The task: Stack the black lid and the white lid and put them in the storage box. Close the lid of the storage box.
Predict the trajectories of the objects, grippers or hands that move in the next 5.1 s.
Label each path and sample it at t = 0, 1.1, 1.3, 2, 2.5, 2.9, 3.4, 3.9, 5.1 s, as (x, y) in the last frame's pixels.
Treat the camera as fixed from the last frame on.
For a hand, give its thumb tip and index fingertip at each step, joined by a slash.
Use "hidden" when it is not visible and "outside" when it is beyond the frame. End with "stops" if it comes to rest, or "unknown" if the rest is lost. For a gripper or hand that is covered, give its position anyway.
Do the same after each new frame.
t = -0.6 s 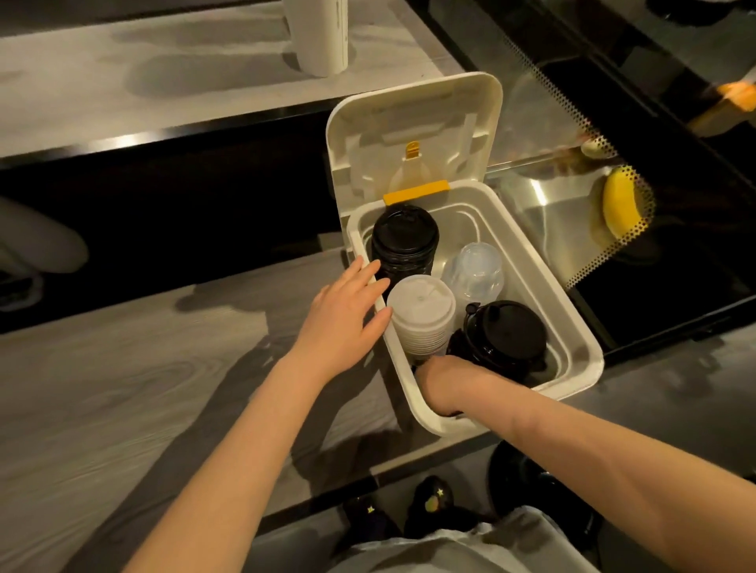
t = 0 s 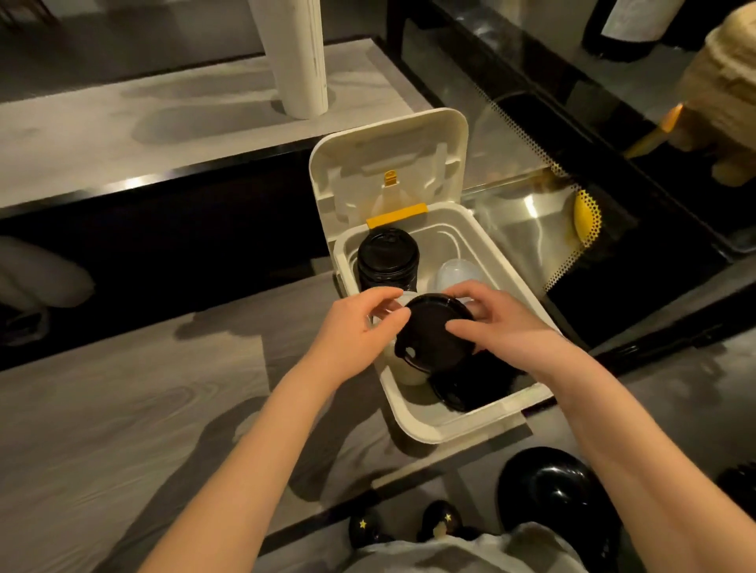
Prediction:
black cup lid: (435, 333) (477, 349) (475, 349) (471, 357) (474, 353) (480, 350) stops
stack of white cup lids: (398, 331) (415, 329) (415, 329) (413, 329) (417, 340) (416, 340) stops
left hand: (403, 309)/(405, 287) (424, 328)/(414, 312) (426, 328)/(417, 314) (427, 329)/(416, 316) (432, 334)/(433, 328) (434, 338)/(437, 312) (429, 305)/(423, 263) (409, 297)/(397, 257) (365, 133)/(351, 130)
right hand: (442, 323)/(432, 301) (458, 359)/(477, 316) (454, 348)/(452, 306) (448, 352)/(458, 299) (457, 356)/(463, 311) (457, 302)/(452, 267) (462, 298)/(455, 265) (463, 297)/(455, 271) (393, 133)/(404, 120)

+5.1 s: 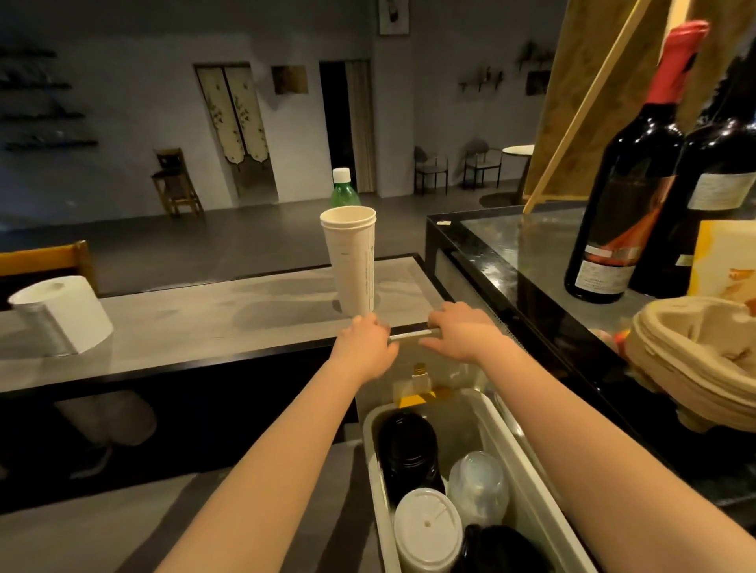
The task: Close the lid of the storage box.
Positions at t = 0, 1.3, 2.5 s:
white hinged storage box lid: (419, 369) (434, 437) (458, 491)
left hand: (396, 337)/(386, 331) (429, 491)/(420, 450) outside
right hand: (418, 337)/(428, 325) (458, 502)/(463, 469) outside

